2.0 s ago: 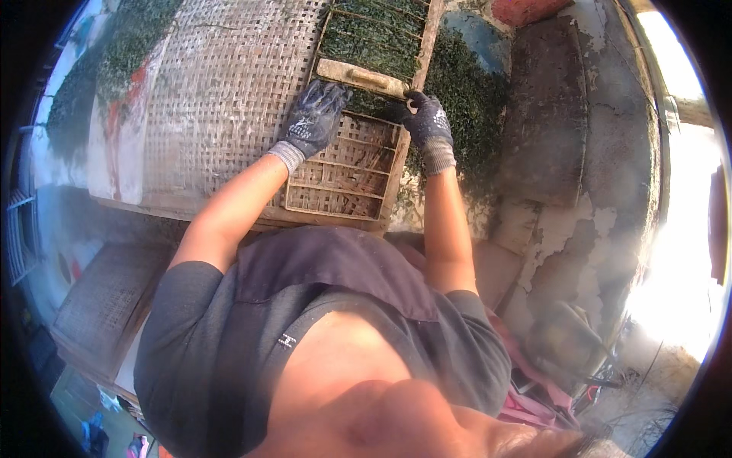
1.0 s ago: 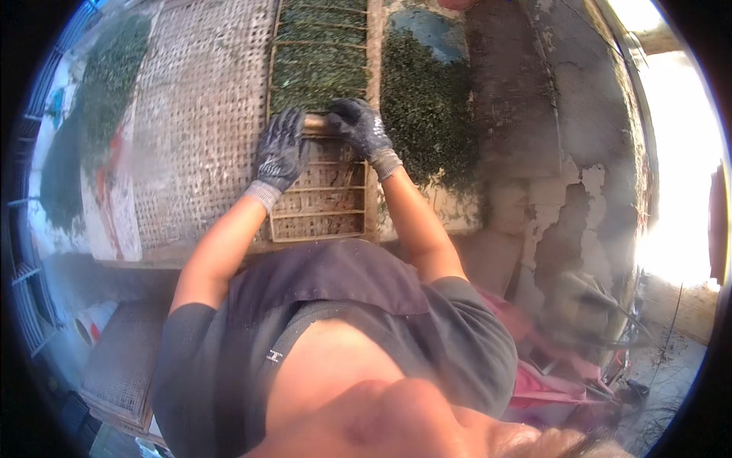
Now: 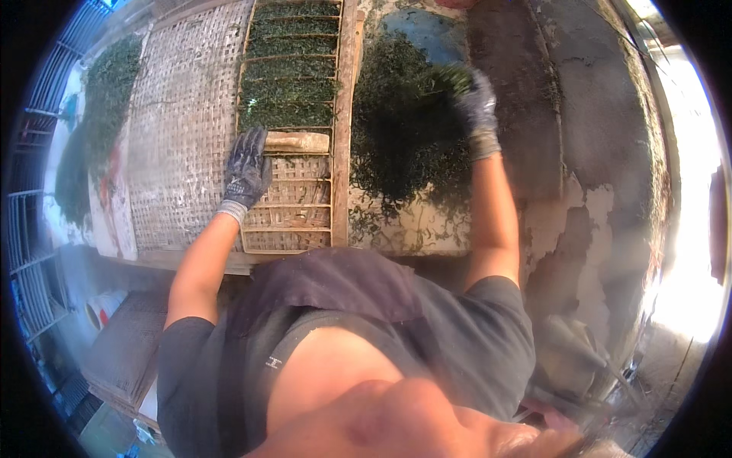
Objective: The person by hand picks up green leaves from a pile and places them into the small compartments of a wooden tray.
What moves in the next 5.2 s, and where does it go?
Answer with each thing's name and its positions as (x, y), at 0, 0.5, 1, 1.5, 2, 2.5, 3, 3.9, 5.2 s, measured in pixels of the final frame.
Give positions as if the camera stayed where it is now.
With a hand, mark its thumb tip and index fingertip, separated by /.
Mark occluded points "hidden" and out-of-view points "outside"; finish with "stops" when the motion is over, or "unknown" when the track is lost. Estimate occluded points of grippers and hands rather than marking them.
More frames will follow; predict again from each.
bunch of green leaves: (451, 85) (494, 69) (438, 111) (470, 53) (497, 73) (488, 69) (421, 128) (545, 151) (296, 161)
left hand: (267, 155)/(266, 125) (369, 122)/(349, 65) (423, 131)/(438, 126) (444, 38)/(450, 36) (410, 71)/(419, 66) (431, 106)/(454, 96) (429, 107)/(443, 108) (603, 112)/(622, 104) (281, 192)/(278, 157)
right hand: (449, 88)/(460, 68) (491, 68)/(499, 41) (495, 95)/(505, 72) (405, 133)/(423, 123) (508, 81)/(498, 65) (521, 77)/(519, 48) (401, 163)/(413, 137) (421, 172)/(411, 159) (399, 162)/(403, 151)

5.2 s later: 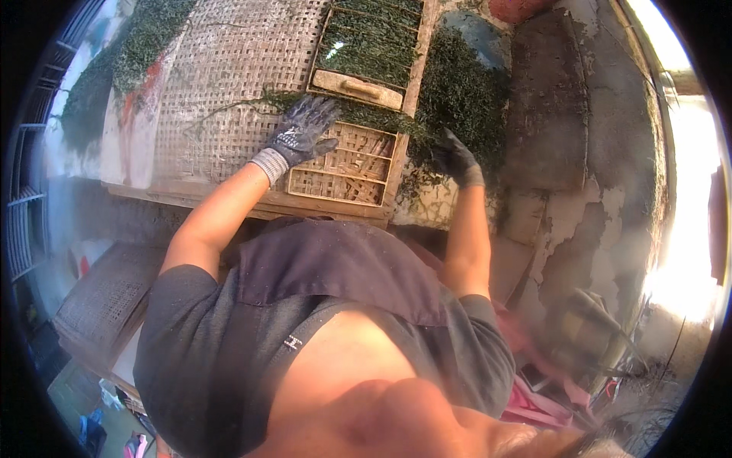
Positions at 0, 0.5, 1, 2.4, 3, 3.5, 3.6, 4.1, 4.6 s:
bunch of green leaves: (357, 114) (311, 106) (324, 107) (320, 104) (328, 106) (355, 113) stops
left hand: (335, 142)/(339, 107) (273, 112)/(273, 90) (176, 27)/(148, 16) unknown
right hand: (441, 139)/(444, 131) (344, 103)/(348, 103) (345, 114)/(352, 110) (342, 111)/(349, 106) (360, 96)/(366, 82) (402, 113)/(401, 100) (409, 117)/(410, 104) (392, 118)/(396, 109) (361, 142)/(361, 118)

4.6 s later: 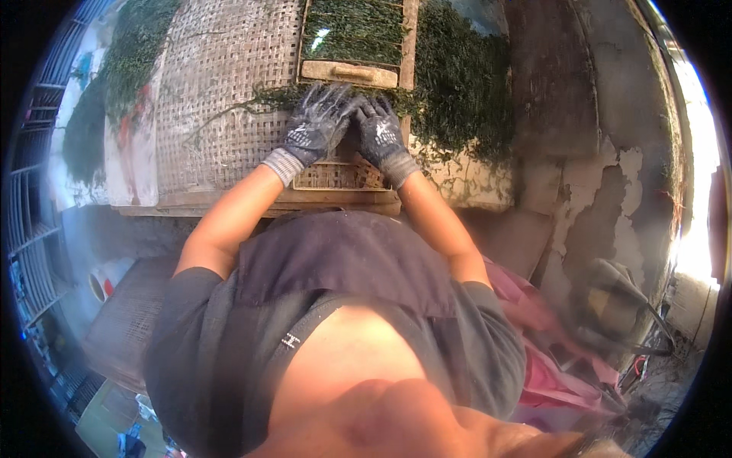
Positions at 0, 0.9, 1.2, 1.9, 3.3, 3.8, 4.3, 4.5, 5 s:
left hand: (342, 118)/(348, 92) (377, 133)/(379, 118) (374, 125)/(376, 113) (266, 151)/(278, 132) (335, 126)/(338, 105) (313, 119)/(325, 93) (303, 120)/(327, 96) (306, 121)/(328, 97) (326, 136)/(337, 108)
right hand: (362, 127)/(358, 102) (286, 118)/(285, 111) (383, 92)/(379, 86) (385, 118)/(377, 113) (363, 97)/(364, 87) (374, 121)/(363, 98) (365, 116)/(354, 102) (372, 100)/(374, 91) (357, 77)/(360, 61)

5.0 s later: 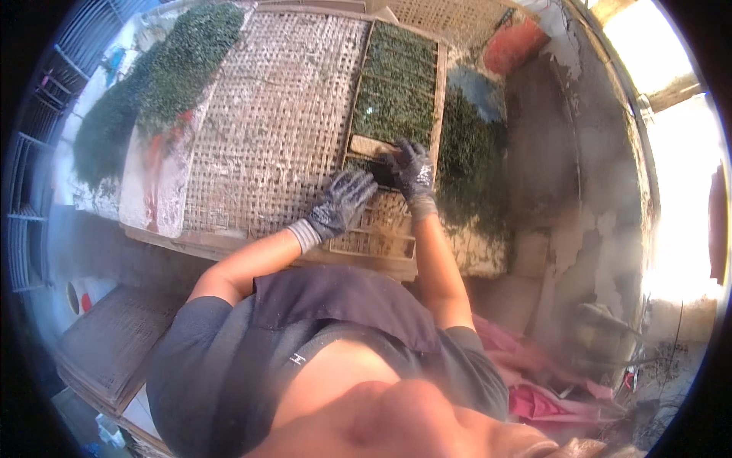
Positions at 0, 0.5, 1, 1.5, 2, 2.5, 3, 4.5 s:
wooden press block with handle: (381, 150) (392, 180) stops
bunch of green leaves: hidden hidden hidden (481, 140) (534, 120) (536, 126) (524, 103) (503, 163)
left hand: (362, 206)/(375, 182) (378, 194)/(384, 163) (373, 196)/(379, 167) (372, 197)/(379, 167) (423, 173)/(429, 137) (515, 157)/(516, 157) (517, 112)/(521, 102) (499, 145)/(506, 149)
right hand: (393, 157)/(398, 142) (409, 171)/(415, 152) (456, 158)/(482, 143) (484, 147)/(488, 135) (541, 126)/(542, 113) (546, 124)/(547, 104) (450, 172)/(469, 160) (494, 175)/(512, 160)

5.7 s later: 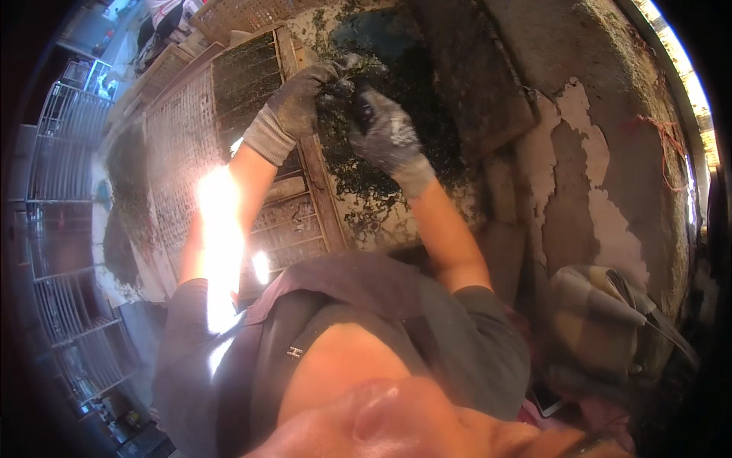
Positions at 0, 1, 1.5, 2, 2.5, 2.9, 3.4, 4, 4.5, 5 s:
bunch of green leaves: (341, 92) (280, 200) (298, 191) (289, 202) (268, 204) (275, 201) (274, 199) (264, 202) (284, 199) (282, 200)
small tuft of green leaves: hidden hidden hidden hidden hidden (136, 193) (138, 188) (194, 188) (289, 192) hidden
left hand: (332, 68)/(348, 61) (240, 211)/(249, 199) (289, 227)/(285, 197) (288, 231)/(278, 202) (178, 229)/(167, 229) (144, 187)/(137, 184) (145, 182)/(143, 179) (97, 213)/(97, 200) (268, 207)/(266, 184) (275, 225)/(270, 205)
right hand: (364, 120)/(365, 99) (317, 184)/(328, 171) (376, 163)/(371, 159) (373, 149)/(378, 142) (282, 207)/(286, 198) (288, 204)/(293, 194) (290, 204)/(294, 194) (283, 200)/(289, 195) (302, 193)/(310, 182) (311, 194)/(316, 182)

